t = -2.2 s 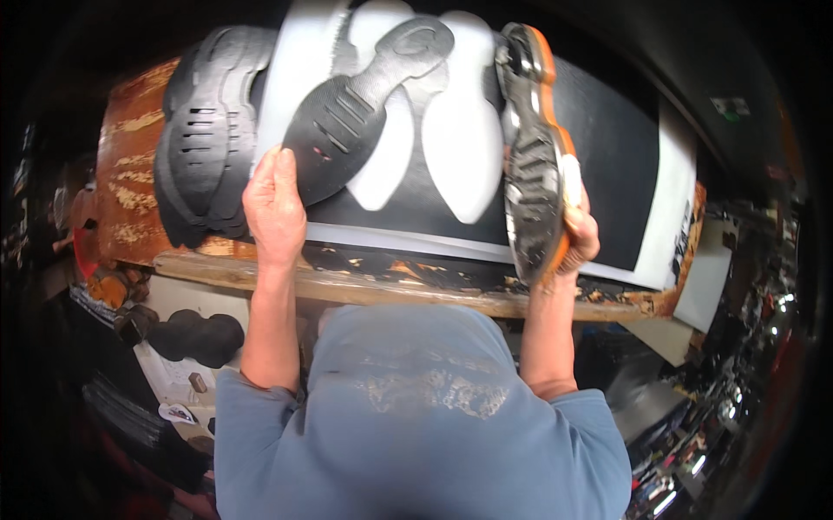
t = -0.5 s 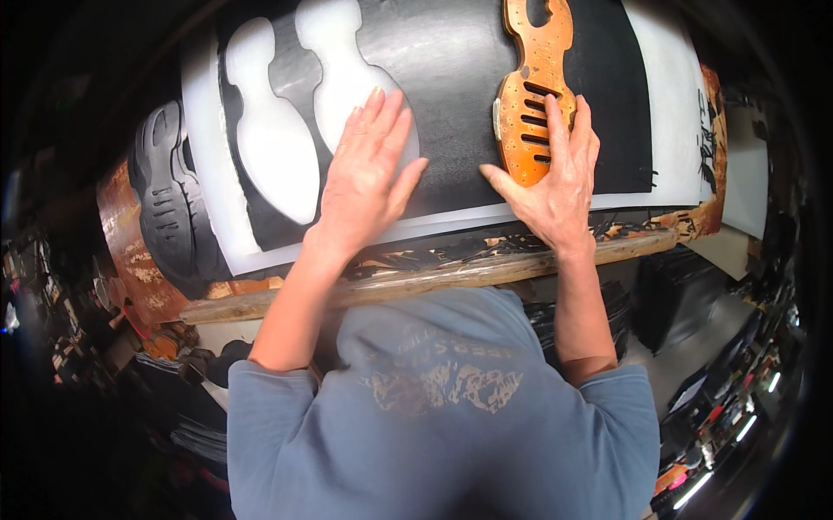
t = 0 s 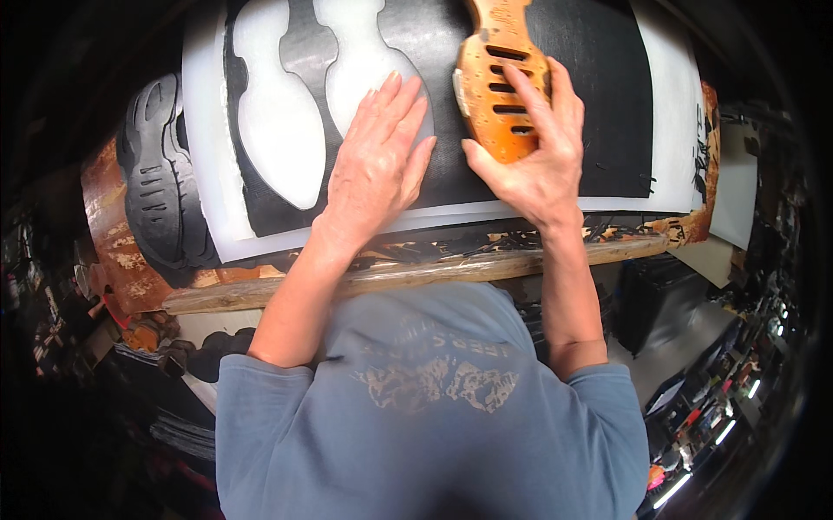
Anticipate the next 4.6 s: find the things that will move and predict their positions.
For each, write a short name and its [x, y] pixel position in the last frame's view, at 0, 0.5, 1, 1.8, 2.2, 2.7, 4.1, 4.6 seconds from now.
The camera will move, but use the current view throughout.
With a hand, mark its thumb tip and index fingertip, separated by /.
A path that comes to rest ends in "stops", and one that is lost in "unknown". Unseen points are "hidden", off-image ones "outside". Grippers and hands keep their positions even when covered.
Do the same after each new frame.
orange sole-shaped cutting die: [501, 65] [480, 67] [469, 68] hidden hidden hidden [515, 60] [574, 90]
worn wooden sliding press table: [423, 253] [423, 253] [451, 224] [468, 175] [464, 195] [467, 195] [422, 253] [422, 253]
left hand: [423, 141]/[428, 99] [401, 175]/[409, 150] [403, 249]/[400, 250] [372, 212]/[361, 225] [359, 207]/[348, 225] [360, 206]/[350, 221] [436, 68]/[440, 36] [483, 93]/[451, 43]
right hand: [475, 143]/[507, 67] [501, 126]/[531, 80] [605, 154]/[607, 145] [718, 159]/[711, 153] [613, 192]/[611, 204] [610, 190]/[609, 199] [513, 112]/[522, 37] [597, 137]/[580, 70]

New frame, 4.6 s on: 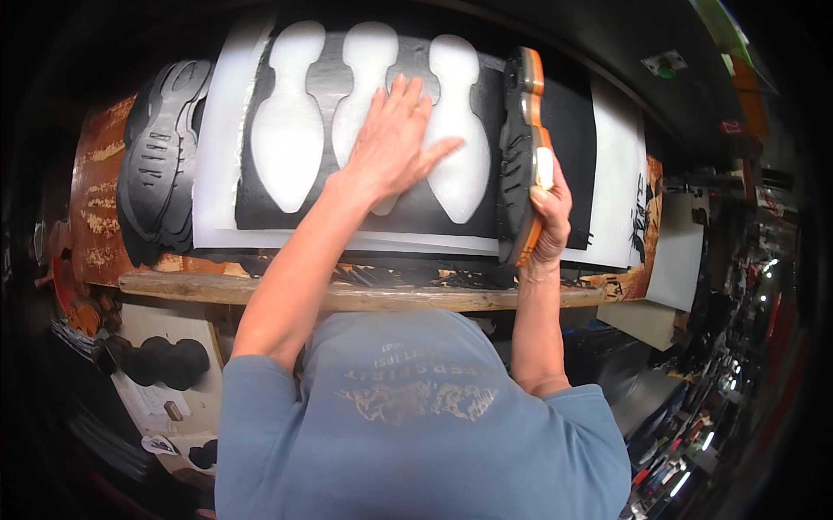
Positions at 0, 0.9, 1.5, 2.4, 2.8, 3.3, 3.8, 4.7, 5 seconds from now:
orange sole-shaped cutting die: [526, 153] [511, 159] [510, 157] [640, 218] [575, 181] [573, 189] [575, 174] [521, 131] [519, 135]
black slotted rubber sole: [514, 159] [336, 99] [160, 140] stops
left hand: [448, 148]/[432, 102] [278, 139]/[291, 141] [132, 194]/[110, 190] [295, 146]/[294, 121] [290, 144]/[294, 121] [289, 145]/[294, 124] [292, 144]/[296, 123] [305, 146]/[308, 126] [290, 159]/[298, 140]
right hand: [535, 189]/[533, 137] [529, 201]/[516, 150] [526, 204]/[514, 151] [666, 236]/[649, 203] [553, 197]/[594, 180] [611, 206]/[630, 204] [537, 205]/[578, 171] [489, 175]/[520, 126] [508, 165]/[542, 131]

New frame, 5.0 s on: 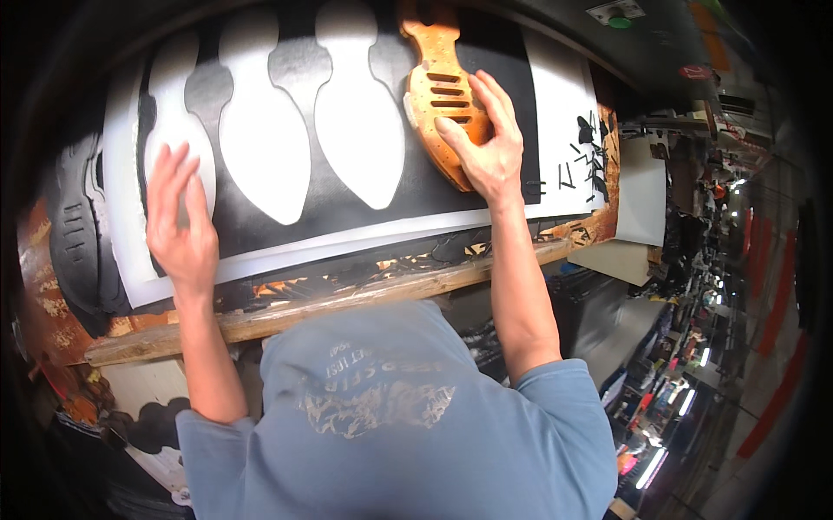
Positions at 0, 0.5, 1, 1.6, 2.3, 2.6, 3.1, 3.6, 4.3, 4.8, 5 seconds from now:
orange sole-shaped cutting die: [442, 94] [429, 128] [429, 128] [429, 128] [429, 128] [429, 128] [429, 128] [429, 128] [431, 76] [535, 102] [535, 110]
worn wooden sliding press table: [371, 279] [380, 271] [434, 251] [445, 233] [429, 208] [431, 195] [429, 211] [458, 249] [410, 273] stops
left hand: [194, 186]/[198, 163] [305, 272]/[306, 276] [280, 243]/[268, 263] [278, 230]/[262, 248] [299, 197]/[276, 218] [286, 197]/[268, 218] [286, 208]/[271, 242] [337, 235]/[327, 267] [380, 85]/[382, 55] [405, 94]/[390, 58] [484, 151]/[460, 82]
right hand: [436, 129]/[469, 84] [504, 132]/[506, 118] [548, 204]/[541, 215] [511, 208]/[507, 217] [460, 209]/[463, 208] [452, 218]/[455, 215] [450, 223]/[450, 220] [493, 242]/[497, 247] [407, 150]/[429, 87] [557, 149]/[520, 95] [556, 154]/[524, 108]

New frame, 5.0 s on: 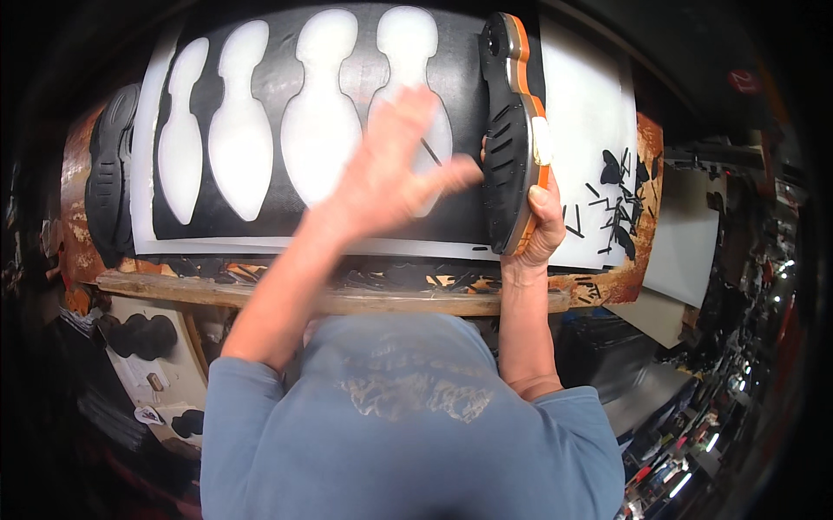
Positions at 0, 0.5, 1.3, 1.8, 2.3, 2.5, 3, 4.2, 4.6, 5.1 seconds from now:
orange sole-shaped cutting die: [518, 133] [518, 136] [608, 179] [605, 181] [530, 137] [488, 113] [490, 115] [487, 117] [497, 117] [497, 117]
black slotted rubber sole: [502, 136] [500, 128] [133, 122] [136, 145] stops
worn wooden sliding press table: [358, 289] [358, 289] [358, 289] [358, 289] [358, 289] [358, 289] [358, 289] [378, 276] [371, 268] [372, 255]
left hand: [456, 175]/[436, 96] [442, 175]/[452, 172] [102, 186]/[96, 179] [521, 241]/[534, 193] [418, 151]/[426, 128] [416, 153]/[417, 143] [415, 168]/[414, 159] [402, 271]/[386, 276] [398, 257]/[379, 259] [400, 248]/[379, 249]
right hand: [533, 188]/[517, 131] [542, 192]/[517, 137] [609, 236]/[617, 181] [609, 236]/[615, 178] [513, 194]/[554, 131] [466, 172]/[504, 114] [528, 169]/[529, 158] [476, 202]/[522, 171] [625, 194]/[625, 186] [528, 244]/[531, 248]

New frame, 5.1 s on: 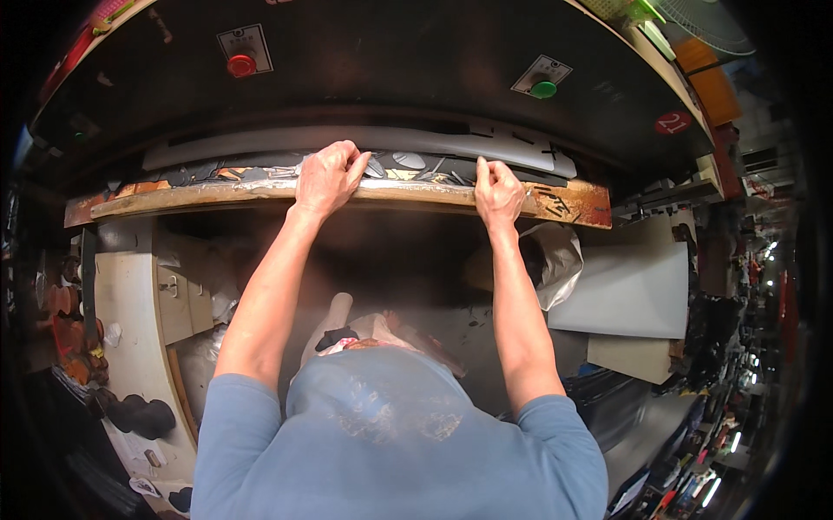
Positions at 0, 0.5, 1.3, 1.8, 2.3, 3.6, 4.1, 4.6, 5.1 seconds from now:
orange sole-shaped cutting die: [444, 100] [444, 100] [444, 100] [450, 92] [524, 100] [613, 103] [530, 135] [524, 138] [502, 143]
black slotted rubber sole: hidden hidden hidden hidden [501, 80] [383, 73] [436, 91] [433, 105] [431, 109]
worn wooden sliding press table: [345, 188] [339, 183] [336, 211] [349, 233] stops
left hand: [368, 154]/[351, 161] [370, 155]/[352, 162] [374, 178]/[357, 182] [400, 78]/[403, 60] [408, 83]/[404, 61] [335, 83]/[345, 87] [382, 137]/[408, 116] [376, 142]/[401, 119] [362, 138]/[394, 118]
right hand: [480, 161]/[485, 171] [484, 160]/[487, 172] [476, 127]/[492, 124] [420, 104]/[443, 69] [519, 88]/[510, 77] [623, 116]/[583, 76] [498, 114]/[546, 102] [499, 117]/[519, 110] [533, 117]/[534, 115]

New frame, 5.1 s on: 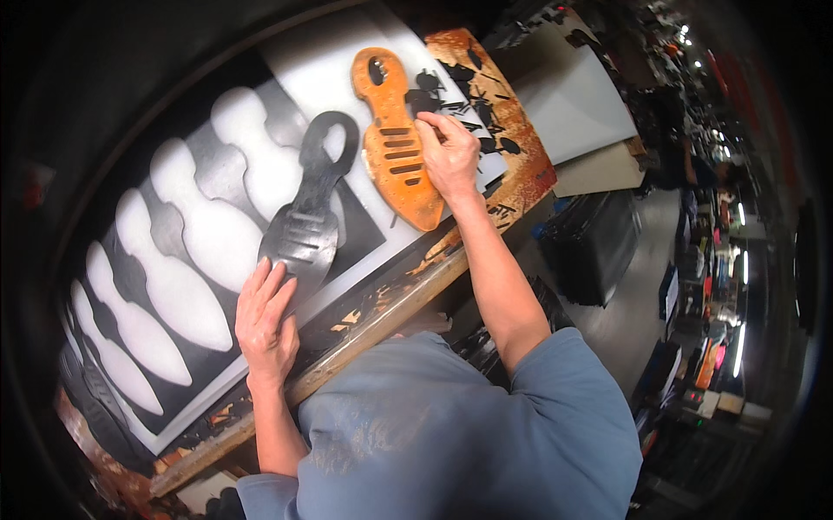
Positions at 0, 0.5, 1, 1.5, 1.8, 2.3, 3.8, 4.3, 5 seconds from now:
orange sole-shaped cutting die: [396, 140] [407, 121] [419, 106] [422, 106] [417, 108] [412, 110] [447, 98] [453, 98] [411, 120]
black slotted rubber sole: [99, 387] [99, 387] [99, 387] [88, 370] [83, 345] [84, 357] [83, 470] [95, 400] [94, 417]
black slotted rubber sole: [310, 214] [210, 222] [96, 390] [99, 418] [99, 418] [99, 418] [99, 418] hidden hidden
left hand: [280, 315]/[291, 280] [200, 292]/[189, 279] [114, 427]/[114, 424] [103, 376]/[83, 376] [97, 354]/[85, 352] [102, 365]/[87, 361] unknown
right hand: [425, 123]/[424, 116] [389, 149]/[402, 115] [401, 128]/[419, 94] [402, 124]/[422, 93] [400, 131]/[419, 96] [400, 133]/[418, 100] [430, 116]/[444, 88] [432, 118]/[449, 90] [392, 160]/[411, 103]

